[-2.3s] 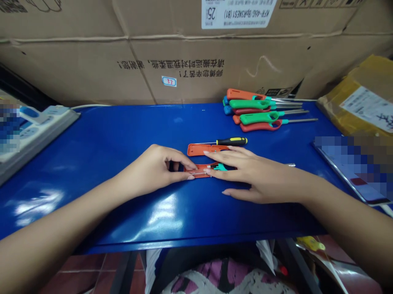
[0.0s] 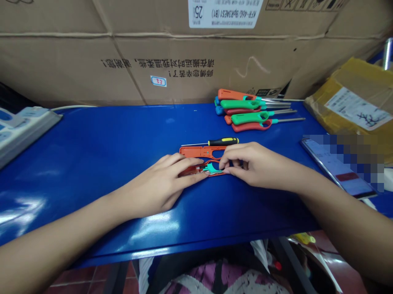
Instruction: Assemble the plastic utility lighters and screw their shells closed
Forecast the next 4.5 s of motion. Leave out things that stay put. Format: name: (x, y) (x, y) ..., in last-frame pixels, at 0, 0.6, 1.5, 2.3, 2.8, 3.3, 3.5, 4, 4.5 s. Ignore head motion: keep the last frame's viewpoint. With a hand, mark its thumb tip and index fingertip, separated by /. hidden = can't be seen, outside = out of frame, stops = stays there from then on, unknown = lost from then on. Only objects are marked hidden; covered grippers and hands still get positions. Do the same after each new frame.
orange lighter shell cover: (206, 152) (206, 152) (206, 152) (206, 152) (206, 152) (206, 153) (206, 153) (208, 151) (204, 166)
left hand: (185, 183)/(210, 174) (183, 182)/(209, 174) (173, 180)/(168, 184) (185, 179)/(202, 169) (187, 181)/(205, 172) (186, 181)/(203, 168) (185, 174)/(198, 156) (184, 164)/(196, 148) (183, 179)/(192, 166)
right hand: (227, 169)/(222, 172) (227, 166)/(222, 168) (230, 169)/(234, 169) (211, 169)/(204, 167) (211, 168)/(205, 168) (221, 154)/(213, 154) (225, 156)/(217, 158) (223, 153)/(222, 155) (217, 168)/(209, 149)

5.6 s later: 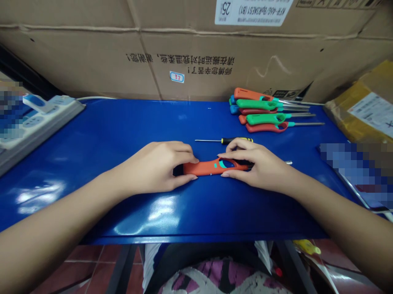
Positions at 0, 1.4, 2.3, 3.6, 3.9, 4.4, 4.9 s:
orange utility lighter body with green trigger and metal nozzle: (215, 172) (218, 160) (218, 161) (216, 154) (214, 158) (224, 163) (222, 163)
orange lighter shell cover: (212, 167) (217, 157) (217, 159) (214, 151) (211, 155) (222, 160) (221, 161)
left hand: (194, 175)/(197, 167) (199, 165)/(196, 162) (208, 166)/(216, 154) (202, 149)/(204, 150) (203, 145)/(197, 163) (205, 171)/(215, 156) (204, 168)/(208, 157)
right hand: (224, 174)/(217, 159) (235, 162)/(227, 160) (228, 166)/(213, 155) (239, 159)/(232, 160) (236, 161)/(228, 155) (236, 175)/(235, 151) (240, 142)/(239, 139)

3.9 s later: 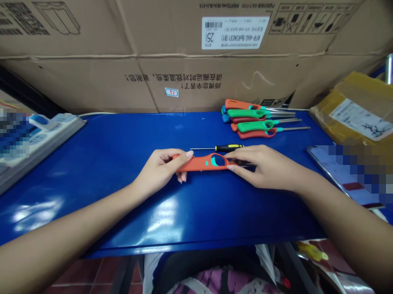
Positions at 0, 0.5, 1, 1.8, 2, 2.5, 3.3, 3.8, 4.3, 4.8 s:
orange utility lighter body with green trigger and metal nozzle: (208, 166) (218, 170) (217, 170) (225, 174) stops
orange lighter shell cover: (205, 163) (216, 167) (215, 168) (222, 172) stops
black and yellow screwdriver: (223, 149) (223, 149) (225, 145) (225, 128) (226, 129) (241, 127) (234, 140) (225, 139) (223, 149) (221, 149)
left hand: (196, 154)/(192, 171) (201, 178)/(209, 163) (199, 176)/(203, 165) (206, 185)/(211, 169) (205, 184)/(213, 170) (200, 167)/(199, 159) (201, 168)/(204, 169) (196, 170)/(198, 171) (208, 193)/(205, 154) (203, 183)/(207, 168)
right hand: (229, 168)/(222, 162) (229, 181)/(228, 158) (233, 149)/(232, 146) (227, 132)/(229, 127) (227, 133)/(229, 129) (260, 109)/(252, 122) (248, 118)/(241, 134) (242, 115)/(236, 123) (237, 120)/(225, 130) (233, 127)/(221, 130)

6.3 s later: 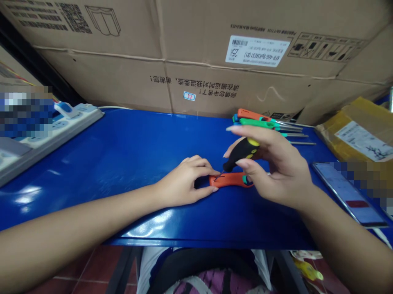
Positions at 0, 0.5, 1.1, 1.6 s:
left hand: (218, 188)/(220, 178) (221, 195)/(223, 181) (221, 195)/(223, 181) (218, 195)/(233, 181)
right hand: (233, 164)/(230, 129) (234, 156)/(232, 132) (247, 149)/(237, 126) (244, 157)/(240, 132)

